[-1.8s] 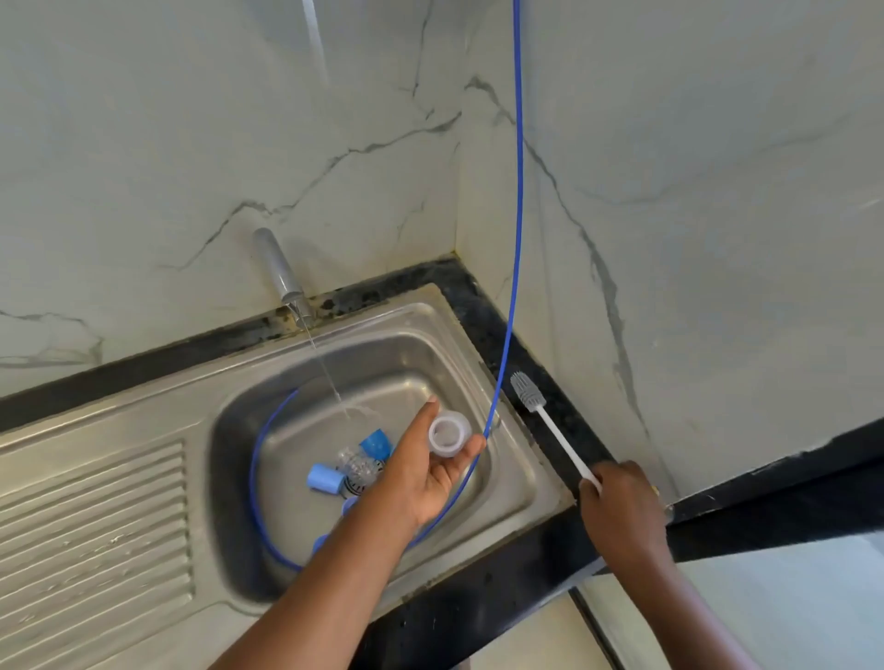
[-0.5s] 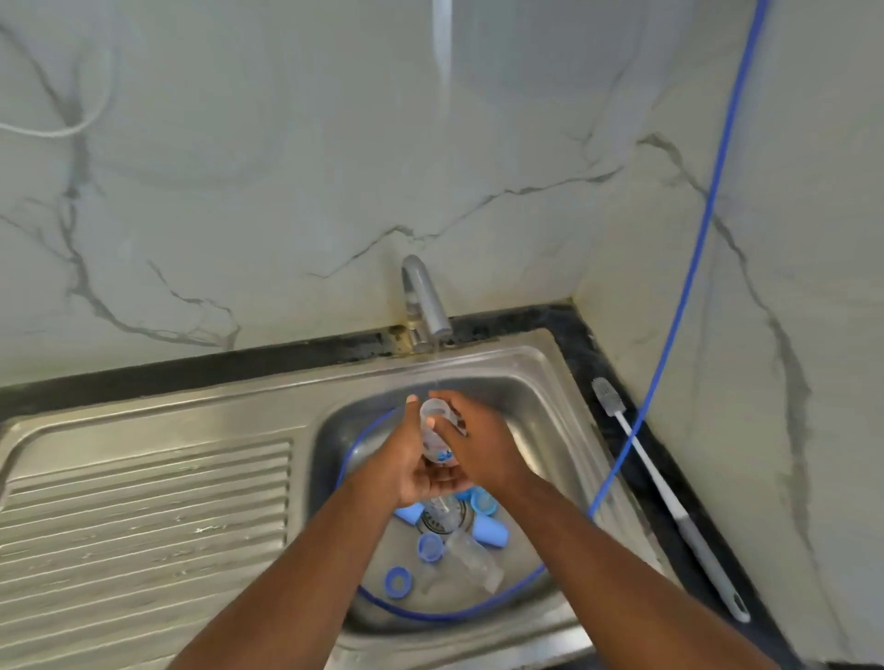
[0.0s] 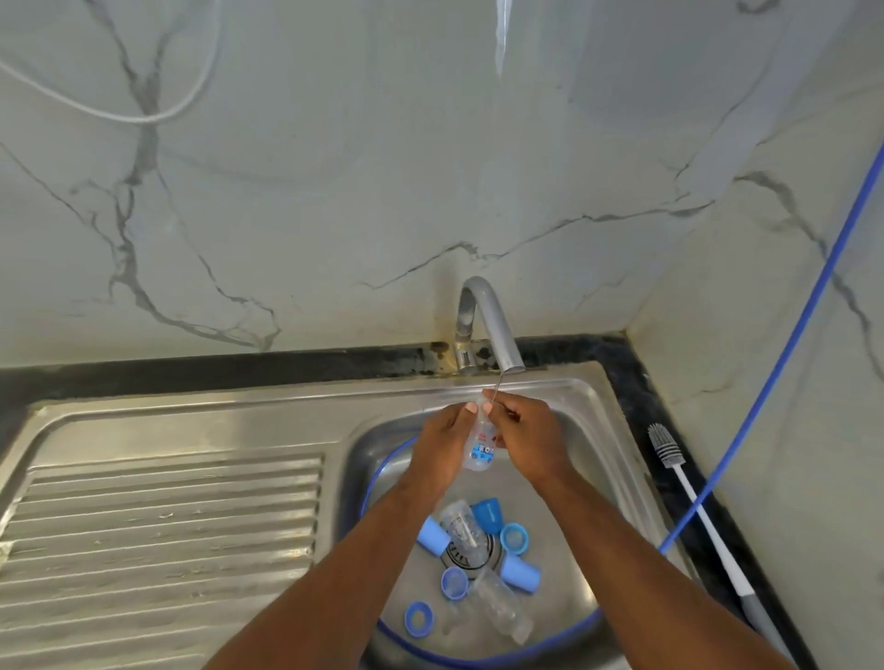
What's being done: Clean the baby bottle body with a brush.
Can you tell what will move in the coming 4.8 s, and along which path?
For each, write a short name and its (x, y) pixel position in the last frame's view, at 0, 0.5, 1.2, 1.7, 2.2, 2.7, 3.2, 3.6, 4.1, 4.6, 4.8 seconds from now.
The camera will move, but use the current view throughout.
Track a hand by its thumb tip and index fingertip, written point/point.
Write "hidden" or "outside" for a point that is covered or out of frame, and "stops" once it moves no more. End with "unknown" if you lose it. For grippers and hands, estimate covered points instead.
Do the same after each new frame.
clear baby bottle with colorful print: (482, 437) (490, 421) (482, 416) (497, 406) (505, 414) (480, 417) (476, 431) (484, 443) (483, 425) (484, 419) (477, 431)
left hand: (473, 405)/(486, 415) (486, 393)/(494, 403) (482, 397)/(472, 387) (506, 410)/(501, 401) (488, 414)/(486, 420) (464, 413)/(464, 407) (453, 430)/(466, 430) (467, 445)/(476, 441) (441, 422)/(446, 415) (438, 415)/(444, 409) (433, 420)/(441, 414)
right hand: (486, 406)/(480, 398) (505, 392)/(499, 398) (489, 387)/(482, 386) (495, 395)/(492, 398) (504, 400)/(504, 395) (471, 396)/(466, 397) (482, 412)/(476, 407) (470, 453)/(482, 420) (472, 437)/(484, 406) (469, 427)/(485, 400) (464, 437)/(480, 408)

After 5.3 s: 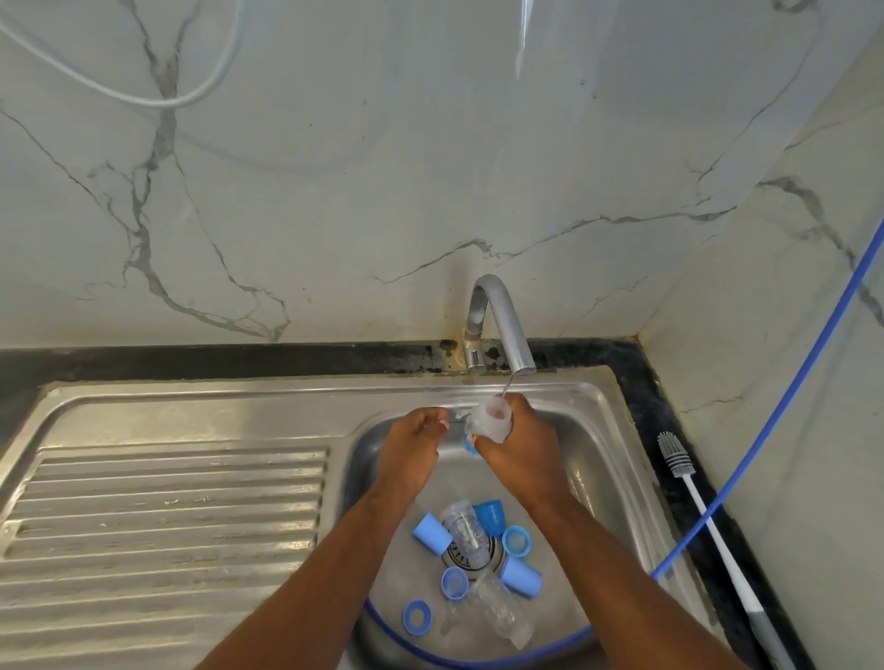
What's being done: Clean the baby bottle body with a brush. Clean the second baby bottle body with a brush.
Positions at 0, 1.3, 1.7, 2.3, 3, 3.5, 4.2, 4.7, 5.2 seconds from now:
clear baby bottle with colorful print: (488, 424) (486, 432) (489, 425) (478, 423) (475, 441) (489, 464) (364, 554) outside outside
left hand: (443, 422)/(450, 413) (446, 418)/(455, 415) (458, 426)/(467, 430) (457, 415)/(469, 431) (491, 462)/(475, 412) (472, 485)/(470, 436) (314, 583)/(327, 549) outside outside
right hand: (476, 437)/(490, 409) (476, 437)/(489, 409) (480, 436)/(497, 407) (466, 436)/(484, 405) (506, 471)/(490, 455) (476, 499)/(494, 463) (334, 605)/(357, 553) outside outside

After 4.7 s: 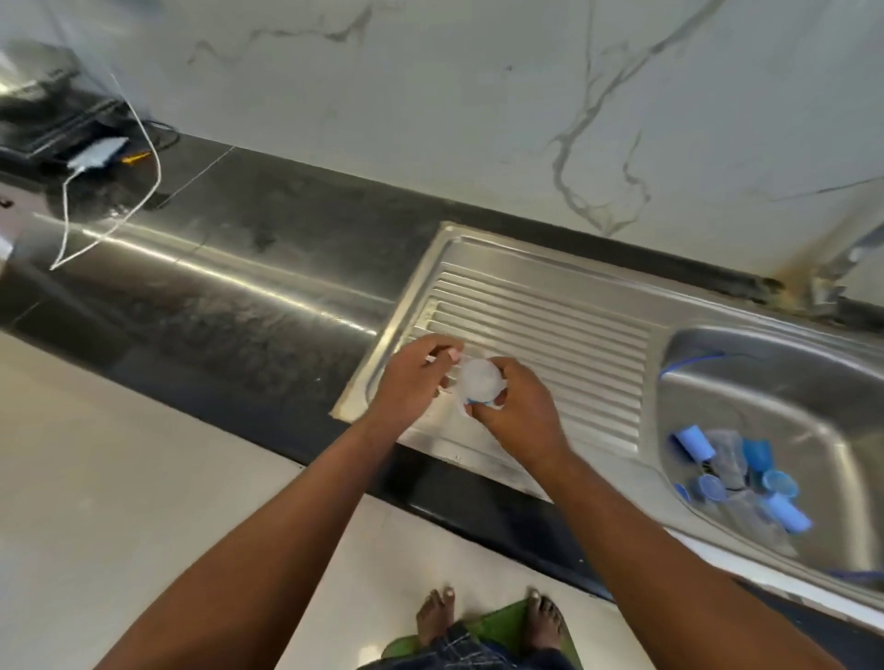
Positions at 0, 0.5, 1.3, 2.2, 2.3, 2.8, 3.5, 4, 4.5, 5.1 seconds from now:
clear baby bottle with colorful print: (478, 383) (417, 392) (404, 404) (404, 404) (404, 404) (404, 404) (404, 404) hidden hidden hidden
plain clear baby bottle: (757, 524) (757, 524) (757, 524) (757, 524) (757, 524) (744, 513) (794, 394) (854, 345) (856, 334) (842, 356)
left hand: (449, 353)/(462, 349) (394, 355)/(404, 352) (667, 379)/(670, 384) (740, 415)/(741, 424) (739, 414)/(740, 423) (738, 412)/(739, 420) (810, 389)/(789, 377) (851, 356)/(835, 326) outside/(859, 329) (875, 354)/(850, 338)
right hand: (464, 407)/(479, 373) (397, 418)/(416, 376) (638, 419)/(651, 395) (794, 517)/(793, 508) (789, 512)/(788, 501) (754, 511)/(761, 495) (791, 395)/(811, 401) (873, 358)/(878, 342) outside/(878, 323) (880, 340)/(864, 326)

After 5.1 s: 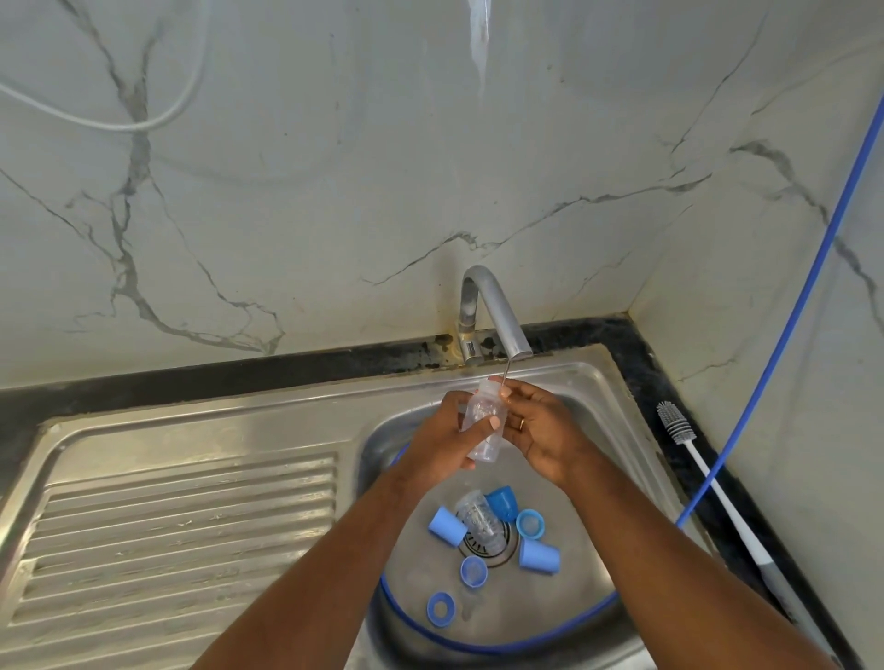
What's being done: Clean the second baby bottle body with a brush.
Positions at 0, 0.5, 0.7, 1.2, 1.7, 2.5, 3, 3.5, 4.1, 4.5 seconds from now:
plain clear baby bottle: (483, 420) (506, 434) (490, 415) (508, 439) (499, 424) (494, 421) (488, 411) (492, 401) (492, 422) (492, 430)
left hand: (498, 415)/(483, 399) (502, 391)/(503, 395) (473, 385)/(487, 387) (502, 409)/(509, 398) (477, 396)/(483, 374) (452, 399)/(460, 388) (448, 392)/(454, 386) (449, 398)/(453, 392) (446, 407)/(453, 399) (465, 408)/(470, 398)
right hand: (500, 394)/(489, 383) (511, 403)/(497, 390) (500, 407)/(488, 396) (492, 449)/(511, 417) (486, 442)/(494, 409) (480, 432)/(495, 396) (477, 423)/(493, 388) (480, 413)/(496, 379) (490, 435)/(490, 397) (483, 427)/(492, 392)

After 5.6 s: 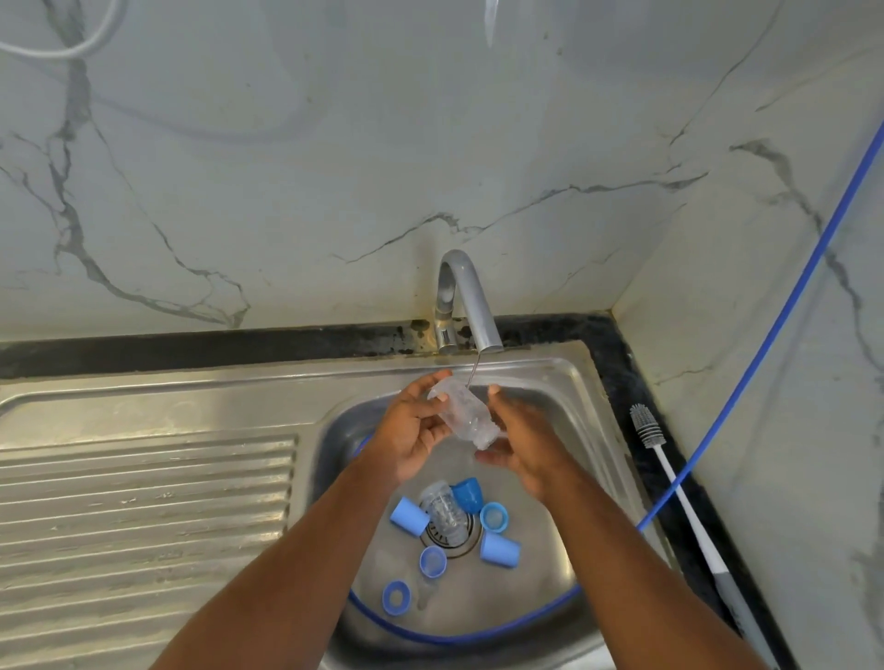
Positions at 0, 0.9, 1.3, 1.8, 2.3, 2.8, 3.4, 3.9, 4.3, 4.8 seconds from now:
plain clear baby bottle: (464, 412) (460, 423) (456, 412) (443, 428) (453, 456) (467, 484) (555, 538) (618, 549) (576, 532) (636, 598)
white and gray bottle brush: (702, 531) (702, 531) (702, 531) (702, 531) (702, 531) (702, 531) (702, 531) (703, 556) (724, 562) outside
left hand: (447, 399)/(452, 379) (435, 458)/(439, 443) (406, 429)/(410, 420) (417, 403)/(423, 410) (472, 445)/(446, 454) (486, 487)/(463, 472) (564, 542)/(570, 533) (627, 545)/(624, 526) (588, 528)/(574, 501) (639, 592)/(635, 576)
right hand: (485, 393)/(473, 403) (449, 414)/(457, 392) (440, 401)/(455, 380) (440, 405)/(449, 394) (471, 446)/(458, 444) (498, 464)/(487, 450) (650, 530)/(633, 520) (720, 573)/(727, 564) (737, 583)/(756, 590) outside

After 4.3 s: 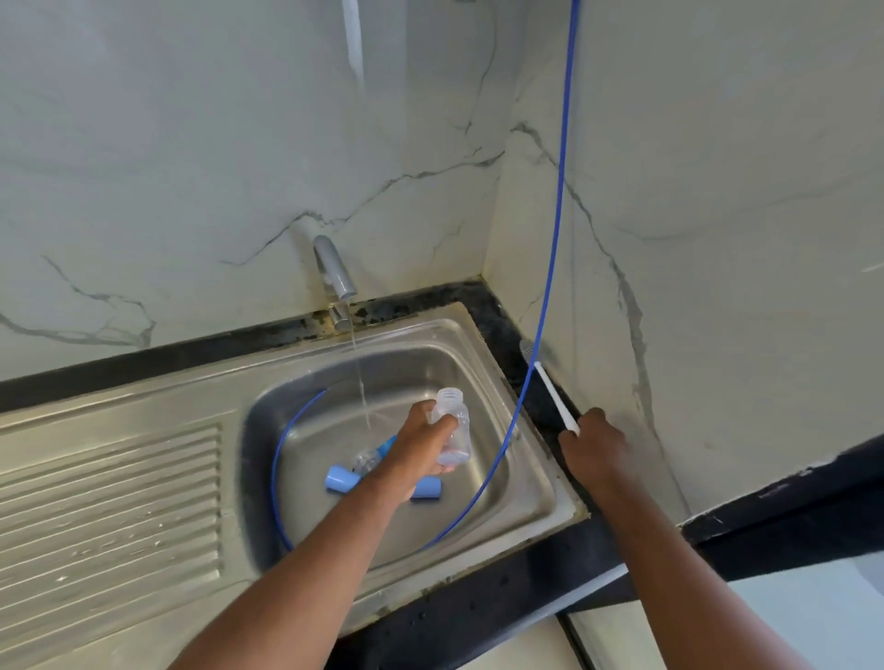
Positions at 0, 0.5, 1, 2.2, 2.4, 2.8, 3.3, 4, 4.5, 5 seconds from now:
plain clear baby bottle: (450, 426) (496, 457) (332, 408) (260, 415) (263, 411) (264, 401) (254, 399) (252, 395) (276, 401) (270, 399)
white and gray bottle brush: (575, 431) (591, 514) (444, 482) (399, 442) (401, 432) (395, 435) (387, 440) (390, 452) (402, 438) (399, 448)
left hand: (455, 418)/(447, 406) (496, 451)/(494, 443) (322, 382)/(349, 399) (181, 396)/(271, 391) (207, 391)/(276, 392) (228, 384)/(277, 391) (215, 380)/(272, 388) (227, 376)/(274, 379) (245, 387)/(286, 390) (235, 386)/(279, 387)
right hand: (570, 433)/(583, 434) (584, 518)/(578, 537) (428, 496)/(434, 503) (383, 457)/(397, 455) (388, 450)/(400, 449) (382, 453)/(391, 448) (376, 456)/(382, 455) (380, 469)/(390, 471) (385, 456)/(400, 457) (392, 459)/(406, 459)

